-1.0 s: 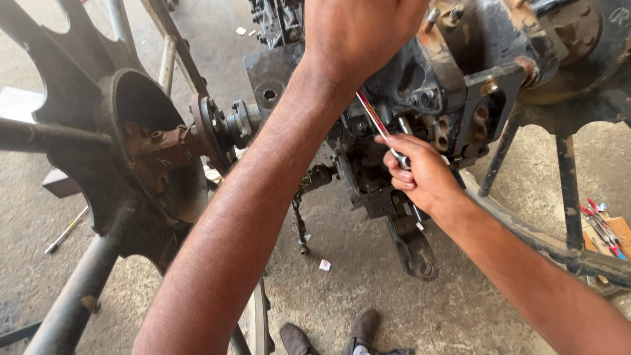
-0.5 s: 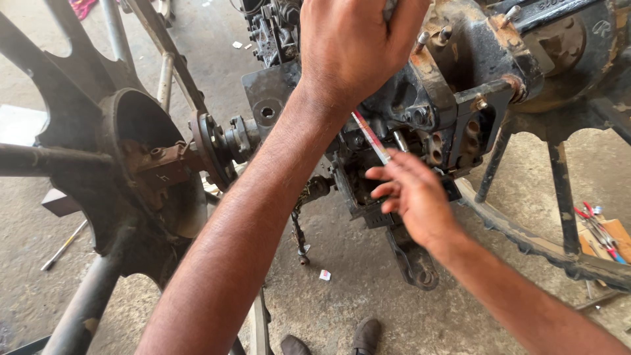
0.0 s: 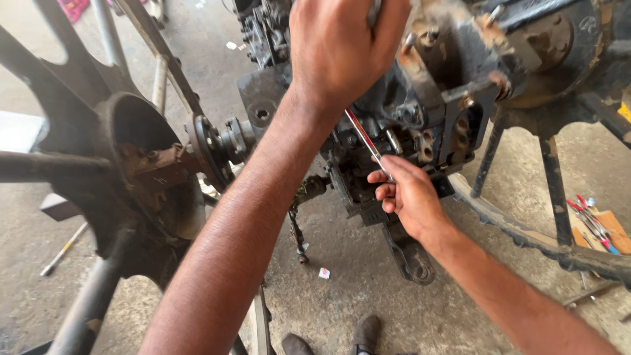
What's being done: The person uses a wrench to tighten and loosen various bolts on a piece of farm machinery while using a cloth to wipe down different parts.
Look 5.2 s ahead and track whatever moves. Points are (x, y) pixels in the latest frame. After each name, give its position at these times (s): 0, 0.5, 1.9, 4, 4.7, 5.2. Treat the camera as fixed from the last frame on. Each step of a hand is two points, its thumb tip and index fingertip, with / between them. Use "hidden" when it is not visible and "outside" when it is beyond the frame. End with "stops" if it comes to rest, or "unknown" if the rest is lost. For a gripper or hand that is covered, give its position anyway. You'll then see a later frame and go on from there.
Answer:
red and silver combination wrench: (366, 139) (359, 136) hidden (355, 135) (367, 168) (290, 105)
left hand: outside outside (387, 16)/(379, 30) unknown
right hand: (388, 161)/(376, 159) (381, 167)/(373, 160) (279, 153)/(268, 161) (370, 162)/(360, 165) (375, 171)/(365, 175) (255, 95)/(250, 91)

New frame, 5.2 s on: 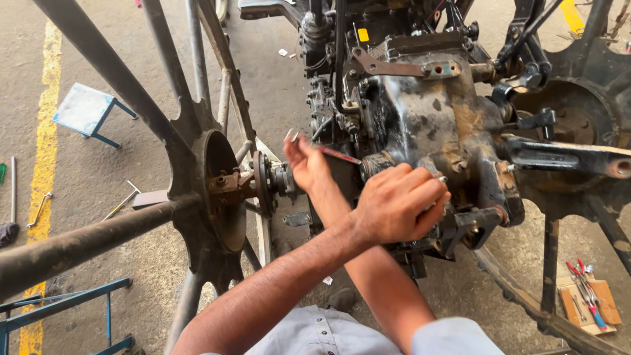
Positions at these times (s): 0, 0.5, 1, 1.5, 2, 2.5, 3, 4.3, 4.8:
red and silver combination wrench: (332, 153) (337, 163) (387, 226) (392, 206) (385, 204) (379, 206) (334, 193) (386, 216) (395, 198)
left hand: (446, 196)/(435, 195) (445, 197)/(432, 198) (447, 178)/(430, 181) (437, 168)/(431, 160) (439, 165)/(433, 158) (440, 166)/(425, 169) (454, 191)/(436, 195) unknown
right hand: (304, 139)/(300, 135) (312, 168)/(308, 168) (392, 253)/(380, 252) (400, 228)/(391, 226) (390, 228)/(377, 232) (381, 230)/(369, 232) (311, 194)/(308, 199) (391, 242)/(378, 240) (403, 223)/(394, 221)

